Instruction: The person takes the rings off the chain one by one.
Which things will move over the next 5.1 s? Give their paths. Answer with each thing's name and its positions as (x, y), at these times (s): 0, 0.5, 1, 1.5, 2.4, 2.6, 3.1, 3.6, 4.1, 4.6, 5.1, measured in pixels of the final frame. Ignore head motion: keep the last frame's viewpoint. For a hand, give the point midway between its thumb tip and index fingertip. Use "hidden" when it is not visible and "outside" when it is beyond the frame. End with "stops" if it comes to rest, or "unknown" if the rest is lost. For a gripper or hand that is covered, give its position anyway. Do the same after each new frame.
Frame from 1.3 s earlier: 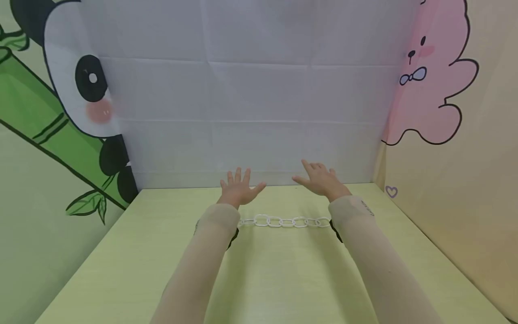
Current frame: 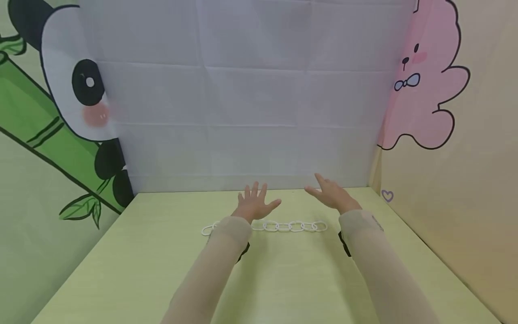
right hand: (304, 180) (307, 186) (308, 191) unknown

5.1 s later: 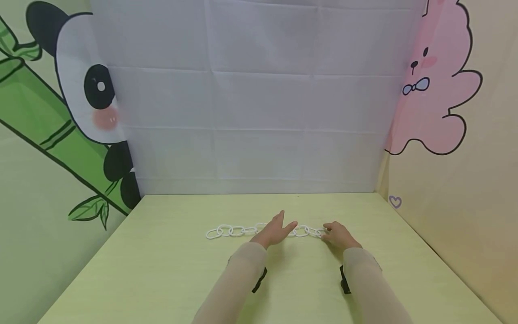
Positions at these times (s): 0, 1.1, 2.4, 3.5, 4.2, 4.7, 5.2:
white plastic ring: (322, 233) (322, 234) (309, 223) (299, 216) (297, 216) stops
left hand: (282, 215) (281, 216) (282, 223) (283, 229) stops
right hand: (315, 230) (313, 234) (301, 221) (292, 214) stops

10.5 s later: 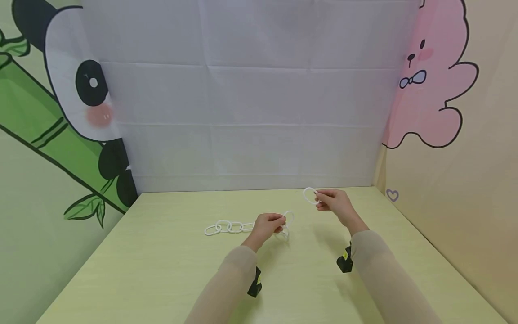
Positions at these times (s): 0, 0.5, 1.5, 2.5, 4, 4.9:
white plastic ring: (311, 195) (319, 197) (330, 206) (332, 214) (332, 230) (334, 235)
right hand: (308, 194) (316, 196) (327, 204) (330, 212) (329, 227) (330, 234)

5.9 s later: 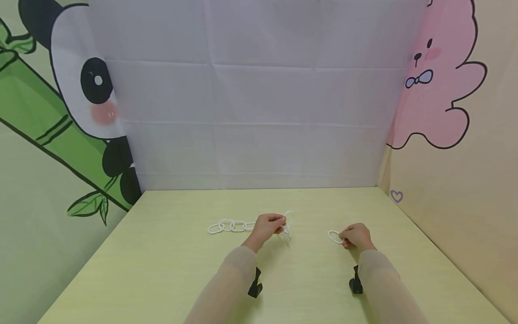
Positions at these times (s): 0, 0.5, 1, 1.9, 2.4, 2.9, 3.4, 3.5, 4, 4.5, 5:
right hand: (332, 236) (332, 236) (332, 233) (333, 219) (331, 212) (326, 203) (322, 197) (321, 196) (316, 192) (312, 189) (307, 187)

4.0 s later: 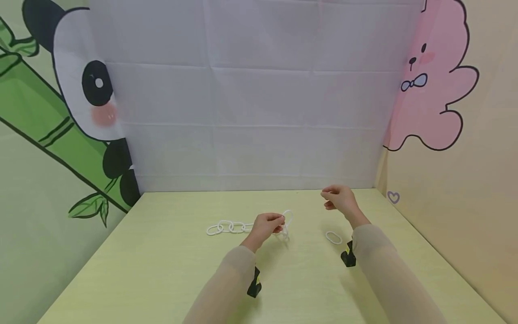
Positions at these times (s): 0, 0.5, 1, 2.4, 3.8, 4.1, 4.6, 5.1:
right hand: (314, 193) (311, 190) (306, 188) (290, 189) (284, 198) (284, 200) stops

